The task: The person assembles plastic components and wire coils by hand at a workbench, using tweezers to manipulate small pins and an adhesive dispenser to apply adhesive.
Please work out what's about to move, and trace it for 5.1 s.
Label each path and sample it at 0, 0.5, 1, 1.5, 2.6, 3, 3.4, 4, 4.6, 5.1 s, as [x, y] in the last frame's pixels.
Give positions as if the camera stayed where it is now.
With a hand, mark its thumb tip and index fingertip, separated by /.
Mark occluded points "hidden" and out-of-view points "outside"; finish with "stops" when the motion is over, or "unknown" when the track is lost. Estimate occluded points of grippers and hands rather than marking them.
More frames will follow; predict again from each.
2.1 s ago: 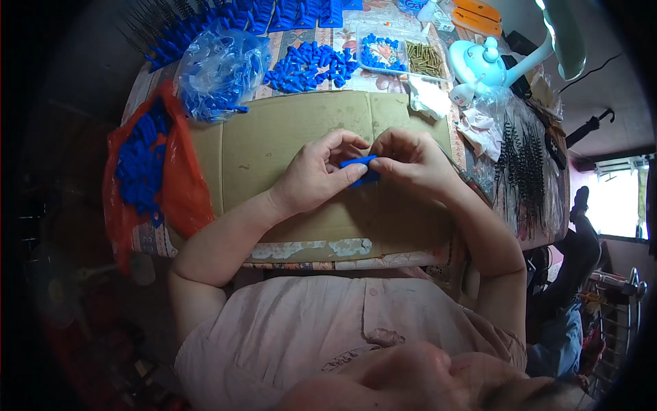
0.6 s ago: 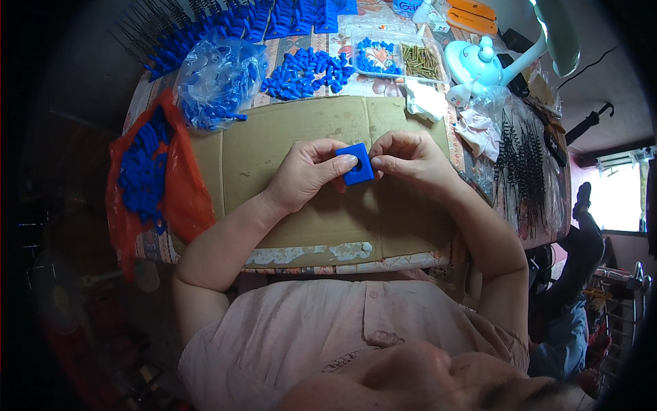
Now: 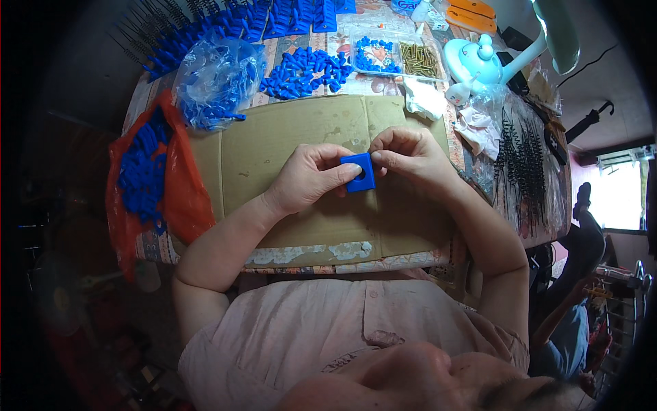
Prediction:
blue plastic base piece with a hole: [358, 173] [361, 173] [353, 177] [357, 164] [358, 161] stops
left hand: [357, 167]/[363, 167] [360, 178]/[365, 171] [353, 182]/[363, 167] [350, 173]/[360, 159] [357, 171]/[364, 157] [353, 165]/[362, 158] stops
right hand: [374, 158]/[370, 157] [378, 160]/[374, 162] [359, 171]/[372, 169] [375, 157]/[372, 158] [368, 174]/[372, 163] [367, 169]/[372, 160] stops

